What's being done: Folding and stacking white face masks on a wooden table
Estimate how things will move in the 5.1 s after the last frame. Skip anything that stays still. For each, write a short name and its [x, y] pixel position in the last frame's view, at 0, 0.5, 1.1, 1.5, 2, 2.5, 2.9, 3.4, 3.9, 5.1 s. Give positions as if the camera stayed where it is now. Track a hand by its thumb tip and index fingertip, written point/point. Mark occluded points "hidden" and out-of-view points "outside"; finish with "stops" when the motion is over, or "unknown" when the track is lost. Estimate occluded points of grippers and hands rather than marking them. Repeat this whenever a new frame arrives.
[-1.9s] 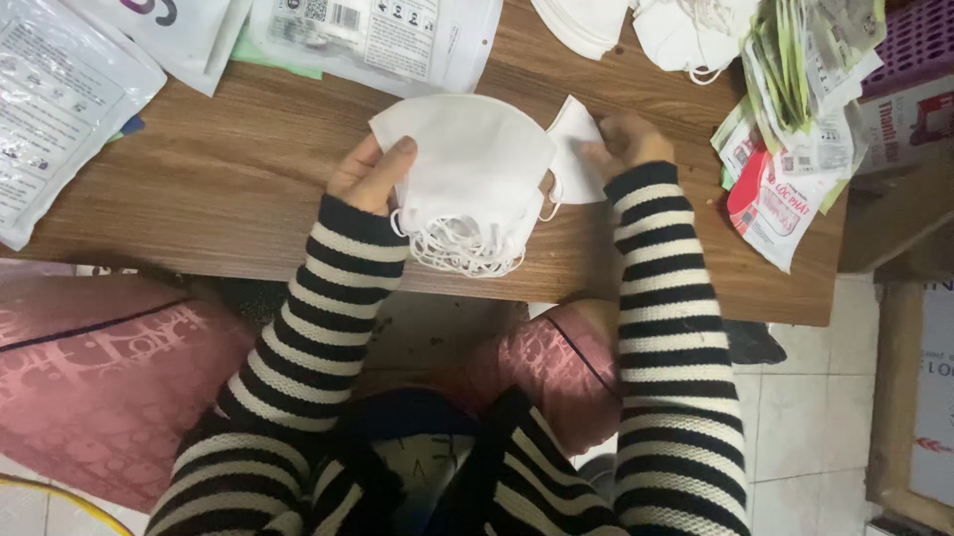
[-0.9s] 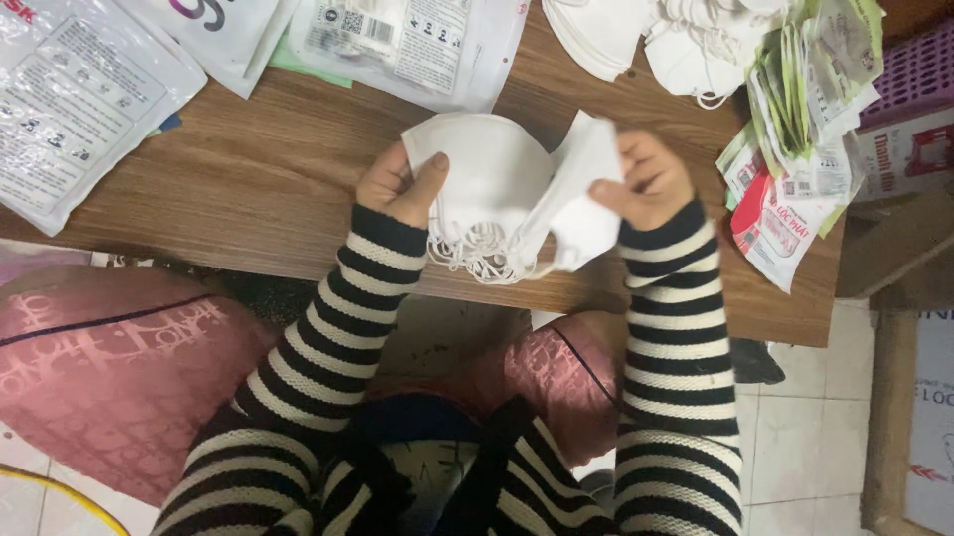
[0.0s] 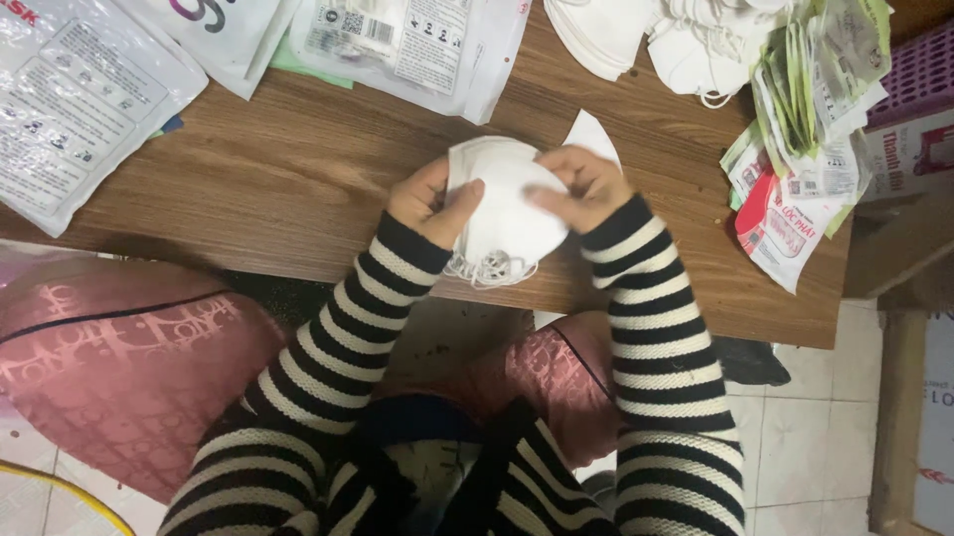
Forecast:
stack of white face masks: [495, 205] [504, 179] [499, 185] [505, 201] [483, 167] [468, 157] [524, 215] [527, 222] [523, 214] [532, 211]
pile of white face masks: hidden hidden hidden hidden [511, 250] [557, 200] [668, 176] [692, 189] stops
white folded face mask: [592, 140] [591, 157] [652, 136] [534, 206] hidden hidden hidden hidden hidden hidden
left hand: [483, 184]/[484, 162] [463, 154]/[463, 132] [466, 150]/[459, 136] [500, 175]/[497, 147] [466, 151]/[451, 126] [420, 133]/[421, 116] [501, 191]/[462, 114] [502, 199]/[514, 191] [499, 197]/[512, 187] [501, 183]/[506, 171]
right hand: [523, 193]/[529, 165] [586, 158]/[623, 133] [658, 122]/[673, 117] [529, 183]/[541, 184] [567, 135]/[563, 130] [502, 237]/[501, 202] [610, 205]/[618, 174] [635, 182]/[670, 142] [677, 155]/[691, 146] [634, 180]/[654, 156]

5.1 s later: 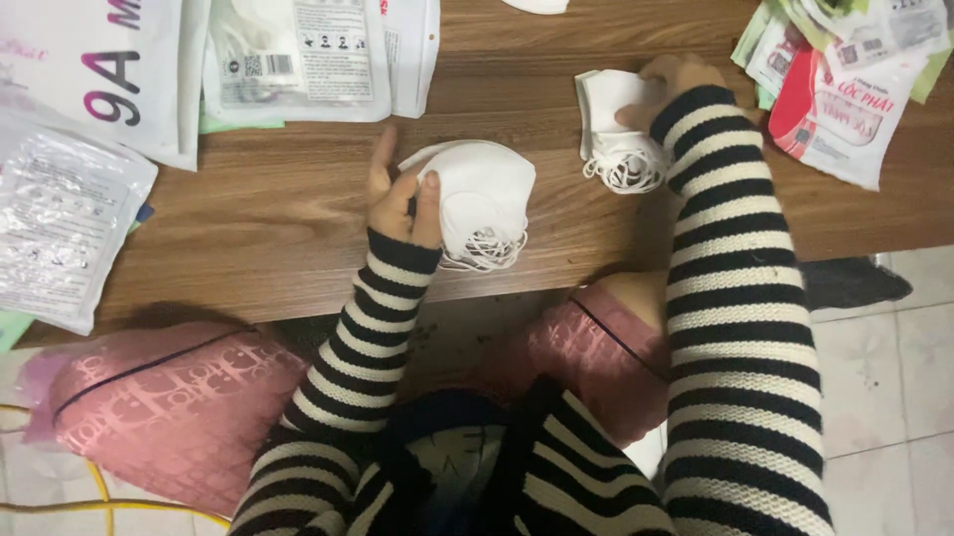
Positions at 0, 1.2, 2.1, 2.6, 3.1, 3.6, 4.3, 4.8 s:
stack of white face masks: [477, 197] [464, 205] [449, 205] [467, 207] [462, 198] [468, 205] stops
white folded face mask: [617, 107] [481, 200] [506, 174] [482, 207] hidden hidden hidden hidden
white folded face mask: hidden hidden hidden [620, 114] [620, 114] [614, 114] [482, 212] [473, 211]
left hand: [429, 179]/[440, 162] [413, 179]/[436, 187] [409, 175]/[403, 216] [419, 183]/[441, 189] [397, 173]/[411, 152] [407, 174]/[423, 158] [420, 177]/[436, 162] [416, 177]/[437, 166]
right hand: [622, 117]/[643, 80] [479, 167]/[490, 160] [515, 119]/[528, 117] [475, 161]/[481, 155] [619, 118]/[639, 61] [624, 131]/[638, 89] [486, 180]/[495, 170] [469, 181]/[487, 175]

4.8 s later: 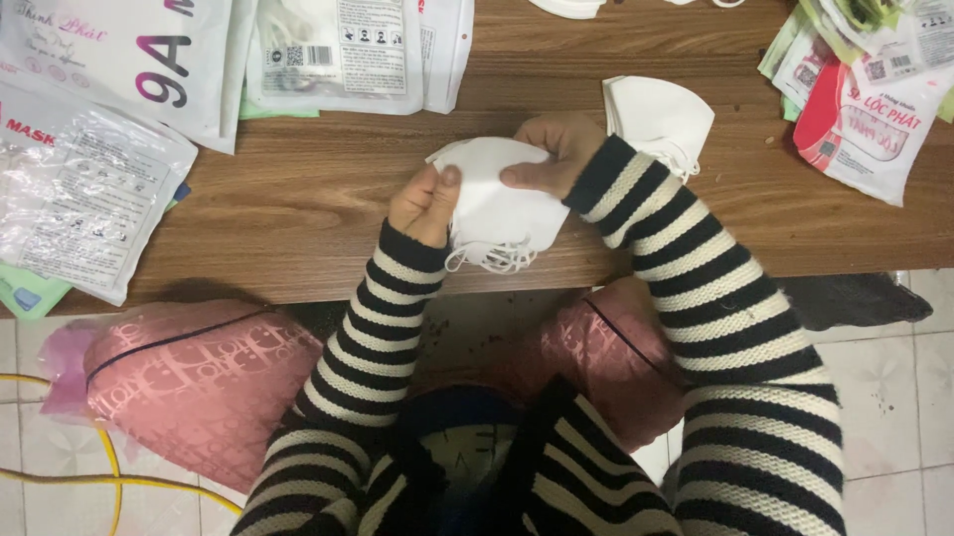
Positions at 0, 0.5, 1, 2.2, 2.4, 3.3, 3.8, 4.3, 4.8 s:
stack of white face masks: [498, 199] [496, 189] [493, 192] [497, 196] [497, 190] [492, 188] [488, 187] [476, 193] [486, 199]
white folded face mask: [659, 116] [659, 116] [638, 116] [503, 195] hidden hidden hidden hidden hidden
white folded face mask: hidden hidden hidden [663, 115] [663, 115] [639, 117] [651, 104] [530, 190] [500, 195]
left hand: [447, 165]/[467, 156] [443, 165]/[451, 146] [444, 166]/[452, 146] [457, 170]/[465, 151] [453, 170]/[460, 148] [442, 167]/[449, 146] [440, 164]/[448, 144] [452, 169]/[468, 151] [449, 170]/[477, 151]
right hand: [497, 172]/[514, 168] [640, 108]/[664, 59] [646, 126]/[670, 84] [501, 159]/[509, 149] [546, 111]/[548, 110] [641, 130]/[669, 96] [677, 65]/[684, 54] [552, 135]/[555, 121] [514, 149]/[523, 136]

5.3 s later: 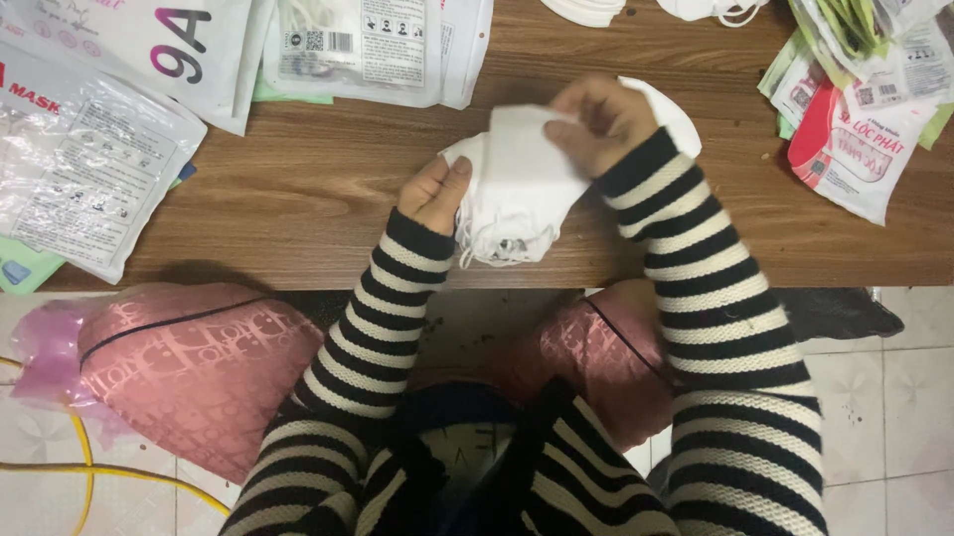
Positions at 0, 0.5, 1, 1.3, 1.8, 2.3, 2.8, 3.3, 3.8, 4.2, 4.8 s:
stack of white face masks: [498, 203] [508, 196] [510, 193] [506, 181] [508, 186] [508, 190] [503, 194] [511, 186] [510, 188] stops
white folded face mask: [531, 173] [527, 196] hidden hidden hidden hidden hidden hidden hidden hidden hidden
white folded face mask: hidden [657, 115] [657, 115] [657, 115] [639, 121] [597, 132] [520, 190] hidden hidden hidden hidden
white folded face mask: hidden hidden hidden hidden hidden hidden [653, 118] [642, 120] [636, 121] [640, 123] [537, 190]
left hand: [466, 161]/[485, 145] [464, 160]/[484, 146] [474, 170]/[480, 147] [451, 161]/[457, 131] [459, 164]/[464, 138] [471, 167]/[476, 153] [469, 156]/[481, 145] [466, 166]/[477, 146] [461, 161]/[468, 137] [465, 166]/[470, 151] [476, 160]/[477, 146]
right hand: [546, 128]/[555, 121] [530, 154]/[538, 146] [553, 126]/[557, 119] [646, 132]/[663, 121] [643, 140]/[657, 120] [610, 128]/[634, 104] [515, 172]/[520, 155] [583, 108]/[583, 92] [637, 142]/[667, 96] [646, 123]/[670, 103] [525, 169]/[539, 164]

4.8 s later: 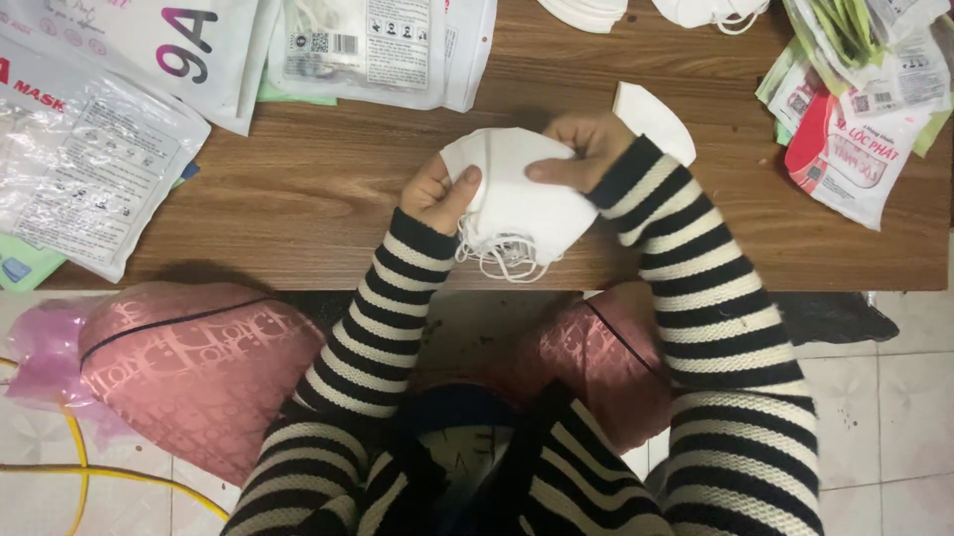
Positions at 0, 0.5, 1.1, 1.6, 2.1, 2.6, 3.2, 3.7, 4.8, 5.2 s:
white folded face mask: [656, 122] [656, 122] [656, 122] [636, 130] [644, 107] [521, 194] hidden hidden hidden hidden
white folded face mask: hidden hidden hidden hidden hidden [620, 112] [620, 112] [632, 115] [547, 178] hidden
white folded face mask: hidden hidden hidden hidden hidden hidden hidden hidden [653, 88] [632, 106]
left hand: [477, 163]/[478, 149] [493, 179]/[489, 158] [465, 165]/[465, 140] [464, 164]/[466, 141] [468, 166]/[466, 143] [479, 168]/[477, 154] [461, 166]/[447, 116] [472, 170]/[476, 151] [482, 166]/[490, 160] [472, 161]/[471, 148]
right hand: [525, 172]/[539, 168] [513, 182]/[524, 172] [633, 146]/[661, 97] [635, 149]/[659, 112] [648, 117]/[665, 89] [523, 179]/[541, 171] [609, 94]/[613, 93] [628, 138]/[663, 115] [554, 140]/[558, 126] [641, 102]/[674, 93]

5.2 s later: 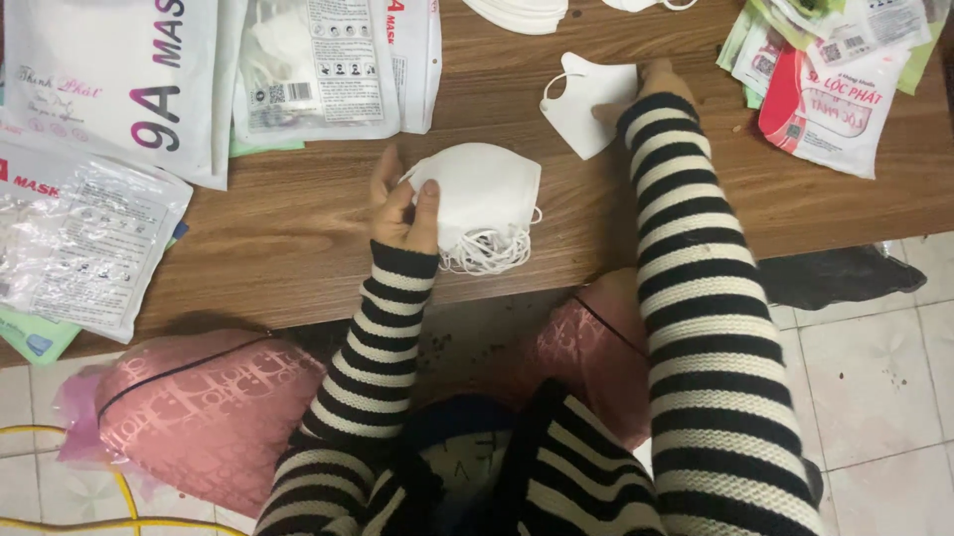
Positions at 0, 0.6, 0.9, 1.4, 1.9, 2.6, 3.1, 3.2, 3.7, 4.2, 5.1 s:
stack of white face masks: [477, 199] [460, 190] [462, 212] [444, 204] [459, 215] [310, 176] [441, 194] [460, 197] [477, 195] [478, 197] [477, 212]
pile of white face masks: hidden hidden hidden hidden hidden [463, 200] [586, 119] [562, 118] stops
white folded face mask: [590, 101] [542, 108] [478, 212] [542, 222] [469, 226] hidden hidden hidden hidden hidden hidden
white folded face mask: hidden hidden hidden hidden hidden hidden hidden hidden [601, 101] [599, 102] [496, 203]
left hand: [431, 184]/[431, 170] [392, 179]/[397, 152] [414, 188]/[425, 161] [384, 182]/[394, 156] [398, 191]/[423, 176] [225, 172]/[253, 141] [398, 159]/[412, 152] [416, 162]/[428, 156] [439, 165]/[455, 160] [442, 169]/[458, 163] [448, 170]/[468, 167]
right hand: [600, 96]/[632, 81] [560, 94]/[569, 86] [482, 199]/[480, 185] [513, 188]/[508, 156] [464, 195]/[467, 184] [432, 250]/[434, 216] [568, 153]/[568, 122] [582, 128]/[579, 117] [597, 104]/[609, 67] [603, 99]/[600, 71] [480, 164]/[484, 157]

